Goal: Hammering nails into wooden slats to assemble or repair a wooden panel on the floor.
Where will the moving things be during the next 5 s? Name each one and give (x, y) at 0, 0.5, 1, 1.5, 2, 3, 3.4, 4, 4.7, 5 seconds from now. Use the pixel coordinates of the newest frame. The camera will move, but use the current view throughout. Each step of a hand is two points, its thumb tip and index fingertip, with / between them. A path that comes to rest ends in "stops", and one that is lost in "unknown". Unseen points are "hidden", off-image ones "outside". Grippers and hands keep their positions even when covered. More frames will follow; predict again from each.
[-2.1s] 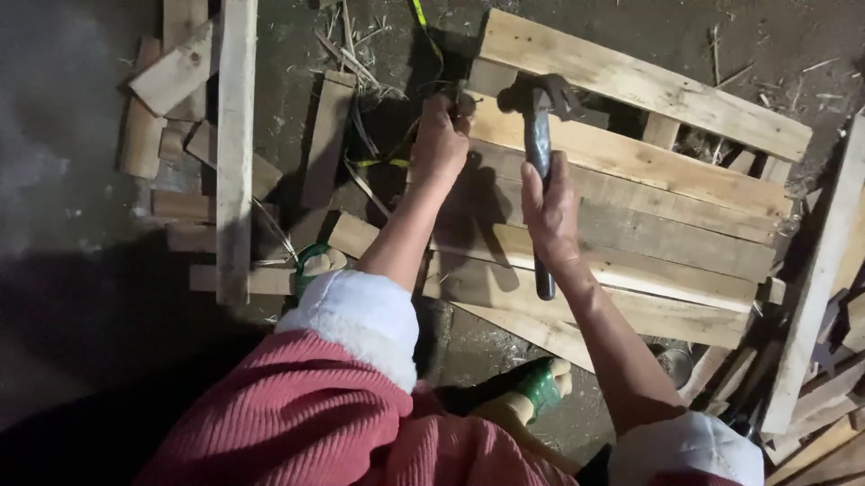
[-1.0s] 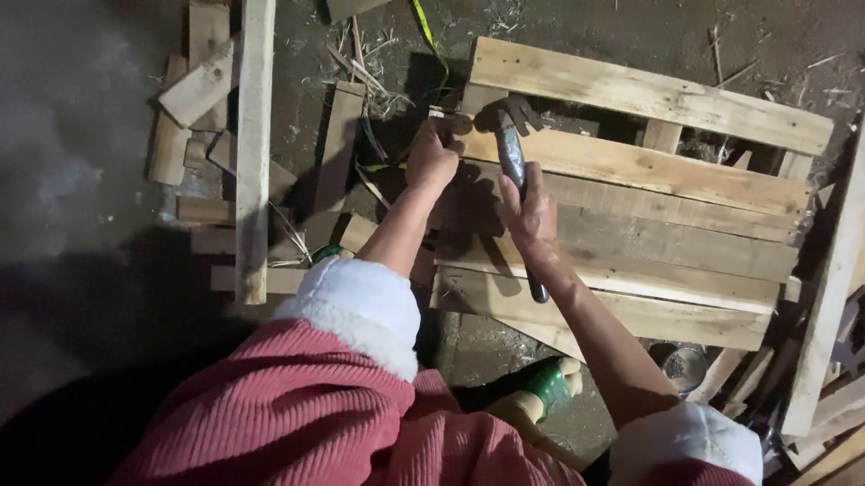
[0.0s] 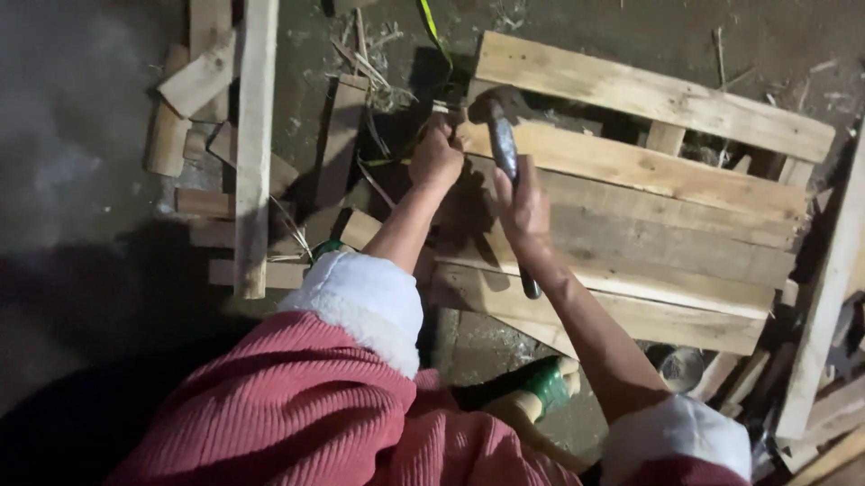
claw hammer: (508, 162) (523, 153) (535, 152) (556, 157) (553, 156) (573, 155) (581, 155) (619, 140) (508, 178) (511, 198)
right hand: (493, 173)/(508, 161) (507, 167)/(523, 158) (522, 170)/(544, 151) (540, 170)/(549, 161) (542, 171)/(542, 175) (557, 168)/(556, 164) (566, 166)/(567, 155) (603, 155)/(588, 145) (509, 170)/(496, 186) (532, 181)/(502, 200)

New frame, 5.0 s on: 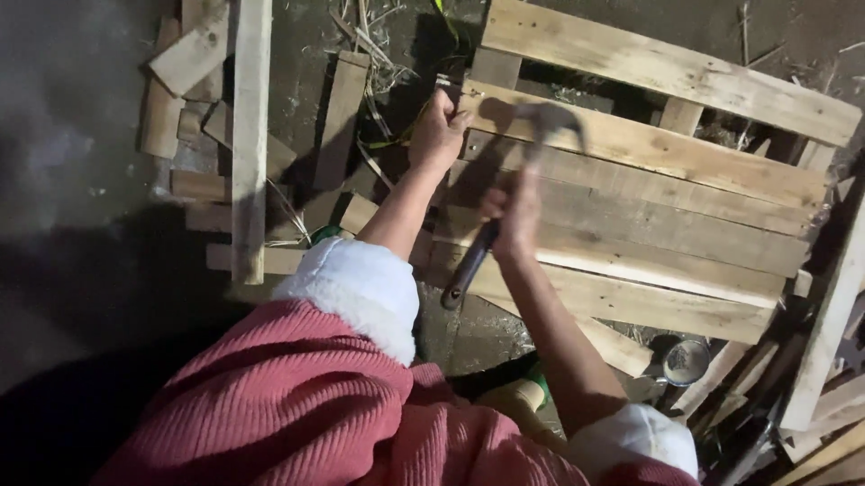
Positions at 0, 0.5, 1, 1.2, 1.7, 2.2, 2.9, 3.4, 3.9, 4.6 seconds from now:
claw hammer: (518, 182) (506, 171) (510, 186) (503, 176) (504, 185) (502, 174) (550, 150) (567, 151) (556, 187) (496, 177)
right hand: (539, 164)/(508, 184) (523, 151)/(496, 177) (533, 163)/(506, 186) (527, 154)/(501, 180) (526, 165)/(501, 181) (520, 157)/(495, 178) (538, 163)/(536, 159) (555, 167)/(547, 163) (575, 166)/(552, 194) (517, 152)/(496, 178)

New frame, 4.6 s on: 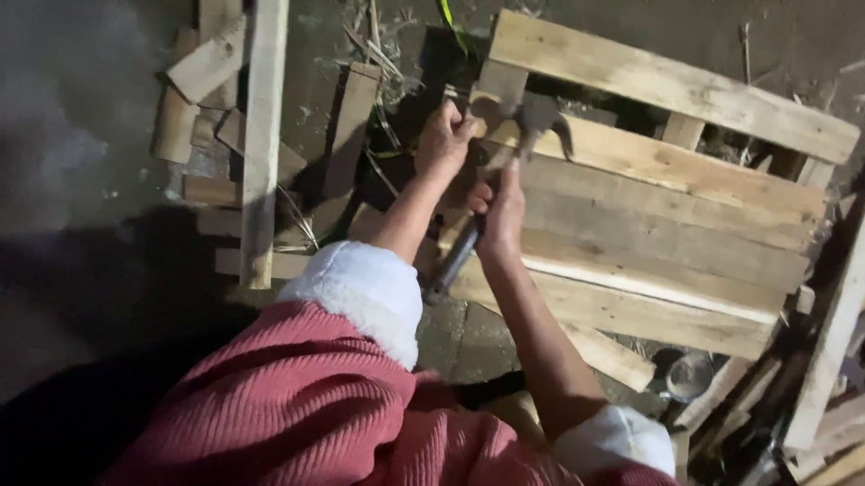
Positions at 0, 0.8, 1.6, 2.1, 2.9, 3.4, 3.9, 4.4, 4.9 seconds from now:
claw hammer: (500, 182) (496, 191) (500, 182) (513, 173) (530, 151) (524, 177) (516, 176) (535, 174) (518, 171)
wooden slat panel: (647, 193) (647, 193) (647, 193) (647, 193) (630, 203) (660, 196) stops
right hand: (520, 158)/(500, 183) (519, 167)/(498, 188) (521, 164)/(499, 188) (499, 177)/(508, 176) (521, 156)/(521, 159) (513, 178)/(534, 170) (492, 179)/(509, 187) (511, 180)/(527, 184) (494, 171)/(521, 162)

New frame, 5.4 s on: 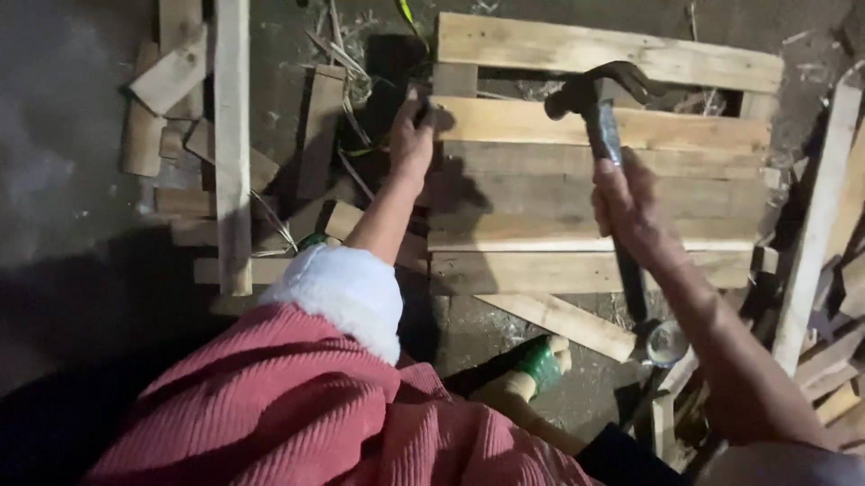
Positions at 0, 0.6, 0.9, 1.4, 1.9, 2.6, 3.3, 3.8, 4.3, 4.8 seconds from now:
claw hammer: (612, 175) (639, 207) (616, 212) (642, 352) (551, 384) (545, 373) (562, 364) stops
wooden slat panel: (599, 165) (603, 168) (602, 170) (594, 174) (603, 179) (603, 188) (593, 185) (575, 177) (569, 170) (569, 170)
left hand: (431, 107)/(428, 102) (438, 109)/(426, 107) (432, 107)/(425, 95) (423, 121)/(411, 123) (412, 120)/(405, 123) (420, 155)/(413, 156) (451, 166)/(407, 148) (438, 159)/(397, 135) (338, 8)/outside (323, 7)/outside
right hand: (604, 158)/(592, 178) (638, 189)/(622, 209) (609, 198)/(598, 215) (643, 368)/(646, 366) (546, 401)/(543, 391) (534, 374)/(542, 375) (596, 331)/(600, 322) (675, 296)/(668, 290) (620, 322)/(609, 315) (568, 382)/(571, 350)

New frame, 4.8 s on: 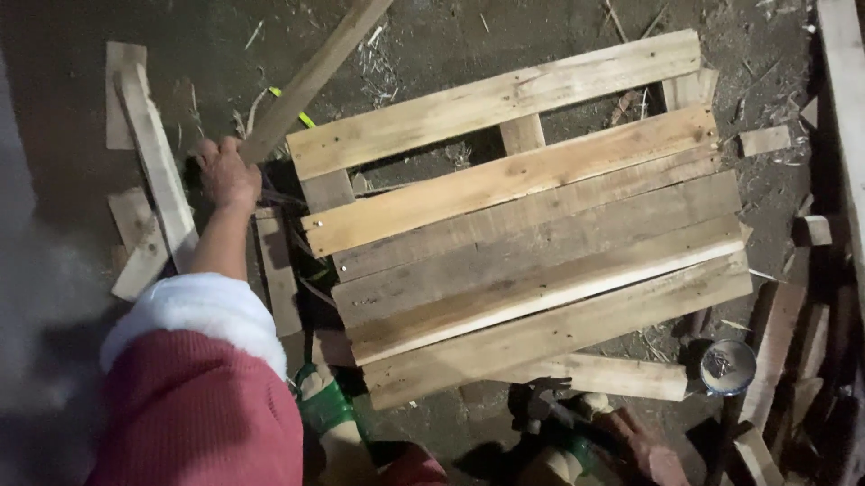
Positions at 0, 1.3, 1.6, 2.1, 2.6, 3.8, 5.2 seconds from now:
loose gray-brown wooden slat: (324, 63) (478, 107) (486, 125) (509, 140) (506, 149) (497, 161) (496, 144)
left hand: (247, 172)/(238, 151) (278, 180)/(277, 163) (305, 188)/(293, 168) (331, 210)/(318, 199) (313, 210)/(302, 186) (287, 211)/(288, 209) (300, 231)/(314, 219)
right hand: (628, 445)/(622, 406) (619, 357)/(607, 357) (602, 388)/(592, 392) (605, 390)/(595, 394) (724, 293)/(715, 276) (697, 125)/(695, 105) (703, 202)/(709, 190)

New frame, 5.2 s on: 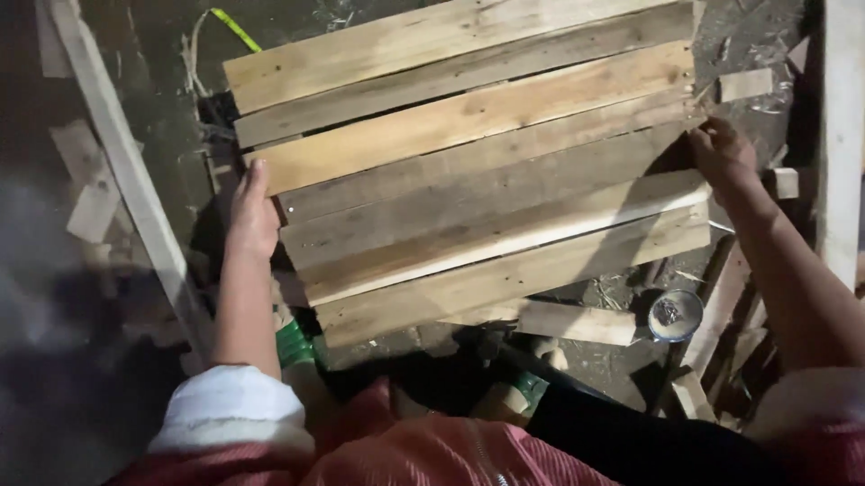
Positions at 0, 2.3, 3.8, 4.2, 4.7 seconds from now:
loose gray-brown wooden slat: (466, 72) hidden (489, 82) (485, 87) (469, 86)
left hand: (256, 168)/(275, 157) (41, 119)/(94, 2) (257, 139)/(239, 120) (253, 148)/(245, 135) (249, 150)/(242, 140)

